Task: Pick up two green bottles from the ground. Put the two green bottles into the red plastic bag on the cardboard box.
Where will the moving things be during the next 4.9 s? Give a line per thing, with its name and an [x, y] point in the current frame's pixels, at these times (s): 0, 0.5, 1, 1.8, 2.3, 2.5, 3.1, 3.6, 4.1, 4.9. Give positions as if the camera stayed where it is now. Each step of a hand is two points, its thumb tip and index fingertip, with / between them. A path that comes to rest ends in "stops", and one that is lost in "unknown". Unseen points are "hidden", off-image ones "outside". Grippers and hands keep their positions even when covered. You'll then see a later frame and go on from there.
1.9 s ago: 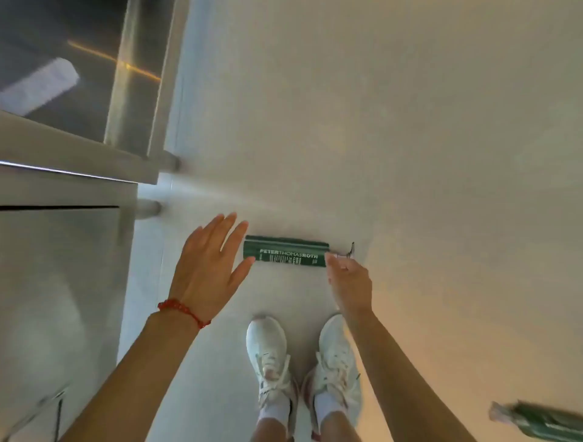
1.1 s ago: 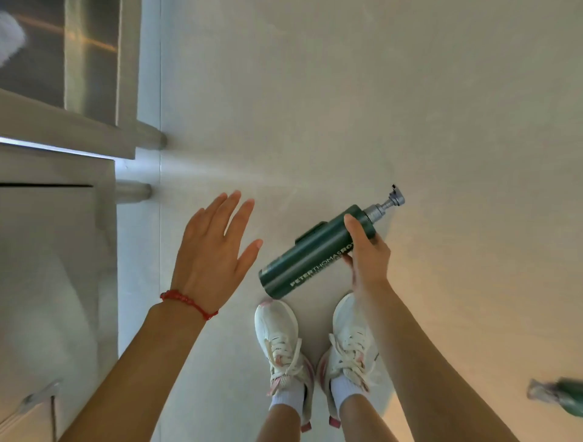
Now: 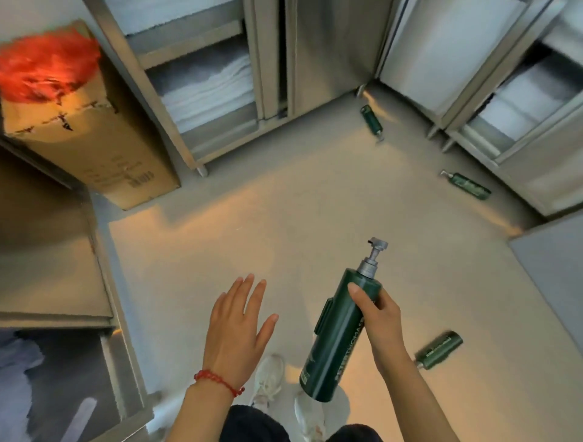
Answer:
green pump bottle: [343, 330] [477, 411] outside outside outside [521, 429] [417, 355] [408, 345] [445, 367] outside
green pump bottle: [438, 351] [438, 351] [438, 351] [438, 351] [438, 351] [438, 351] [429, 352] [424, 340] [446, 342] [540, 386]
left hand: [276, 302]/[262, 289] [384, 313]/[371, 289] outside/[579, 340] outside outside [557, 412]/[567, 426] [436, 365]/[438, 373] [420, 357]/[423, 362] [465, 382]/[457, 382] outside
right hand: [348, 289]/[348, 280] [470, 362]/[476, 357] outside outside outside outside [405, 370]/[400, 367] [400, 359]/[393, 355] [434, 385]/[423, 379] outside

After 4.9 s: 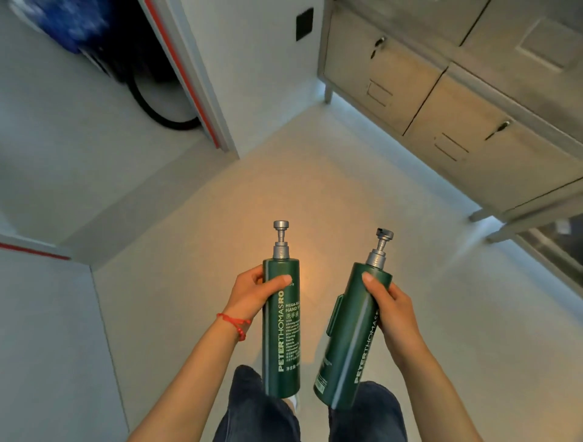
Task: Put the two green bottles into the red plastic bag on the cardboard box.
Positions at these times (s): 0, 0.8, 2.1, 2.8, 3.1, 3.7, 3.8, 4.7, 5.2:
green pump bottle: [354, 332] outside outside outside outside outside outside outside outside
green pump bottle: [281, 324] outside outside outside outside outside outside outside outside
left hand: [289, 279]/[287, 270] outside outside unknown
right hand: [361, 279]/[356, 277] outside unknown

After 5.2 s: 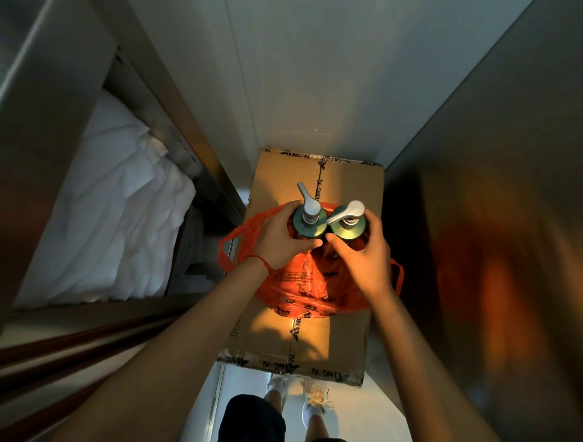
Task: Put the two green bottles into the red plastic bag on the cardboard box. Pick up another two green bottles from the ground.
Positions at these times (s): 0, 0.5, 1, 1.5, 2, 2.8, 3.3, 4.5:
left hand: [318, 243]/[305, 205] [318, 240]/[303, 202] [308, 255]/[290, 222] [303, 389]/[283, 347] outside outside outside outside
right hand: [325, 236]/[353, 208] [328, 235]/[358, 206] [351, 267]/[380, 238] [364, 393]/[389, 348] outside unknown

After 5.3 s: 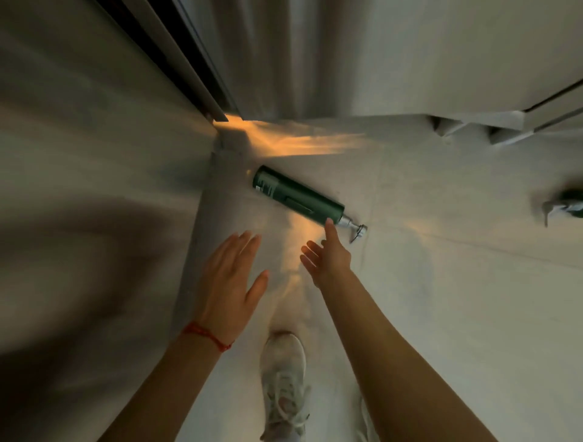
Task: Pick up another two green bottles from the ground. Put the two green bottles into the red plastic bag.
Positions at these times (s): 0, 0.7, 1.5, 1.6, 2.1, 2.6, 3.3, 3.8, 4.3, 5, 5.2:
green pump bottle: [301, 197] [321, 234] hidden hidden hidden hidden outside outside outside hidden hidden
green pump bottle: [570, 203] [570, 203] [570, 203] [570, 203] [570, 203] [570, 203] [570, 203] outside outside outside outside
left hand: [270, 269]/[256, 239] [274, 258]/[262, 229] unknown
right hand: [322, 220]/[314, 238] [344, 225]/[348, 230] unknown

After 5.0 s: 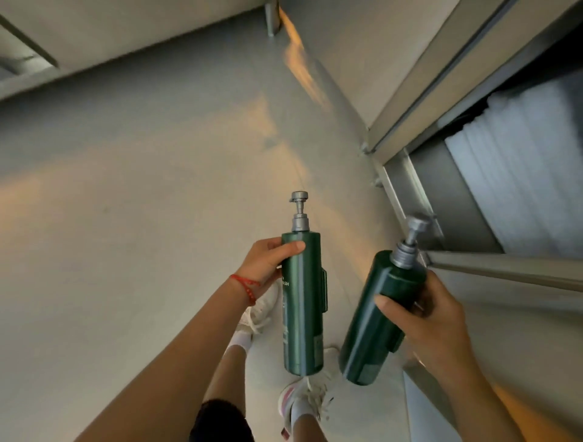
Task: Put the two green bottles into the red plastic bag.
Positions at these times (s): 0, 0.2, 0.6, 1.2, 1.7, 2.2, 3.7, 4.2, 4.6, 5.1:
green pump bottle: [383, 314] [372, 321] [3, 244] hidden hidden hidden hidden hidden hidden outside
green pump bottle: [302, 299] [249, 315] outside hidden hidden hidden hidden hidden hidden hidden
left hand: [310, 252]/[307, 247] [246, 239]/[251, 232] outside unknown
right hand: [372, 305]/[394, 267] [361, 296]/[387, 247] unknown

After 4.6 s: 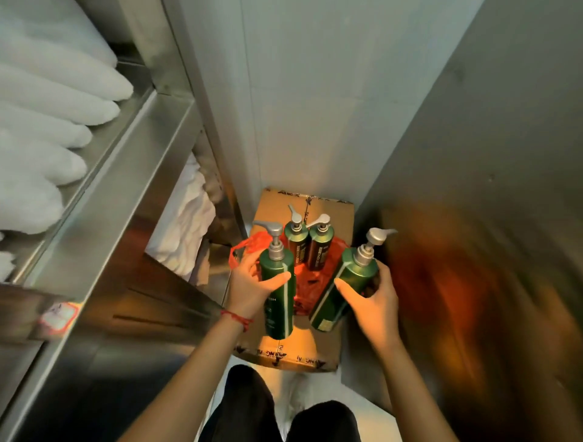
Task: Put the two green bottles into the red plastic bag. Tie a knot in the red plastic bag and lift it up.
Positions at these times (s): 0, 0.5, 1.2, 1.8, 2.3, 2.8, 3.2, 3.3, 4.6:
green pump bottle: [344, 287] [323, 256] [317, 258] [311, 263] [306, 262] stops
green pump bottle: [278, 290] [278, 246] [286, 252] [288, 255] [285, 256] stops
red plastic bag: [306, 278] [306, 278] [306, 278] [306, 278] [306, 278] [306, 278] [306, 278] [293, 274] [300, 251]
left hand: [286, 278]/[275, 249] [294, 263]/[280, 234] [297, 268]/[283, 245] [300, 273]/[288, 245] [295, 273]/[282, 247] [293, 276]/[277, 246] [255, 266]/[246, 251] [244, 262]/[234, 250] [271, 204]/[273, 195]
right hand: [335, 284]/[360, 259] [317, 271]/[342, 249] [311, 274]/[332, 252] [304, 280]/[322, 256] [304, 279]/[322, 254] [304, 282]/[323, 256] [344, 283]/[355, 268] [352, 281]/[362, 270] [362, 224]/[359, 223]

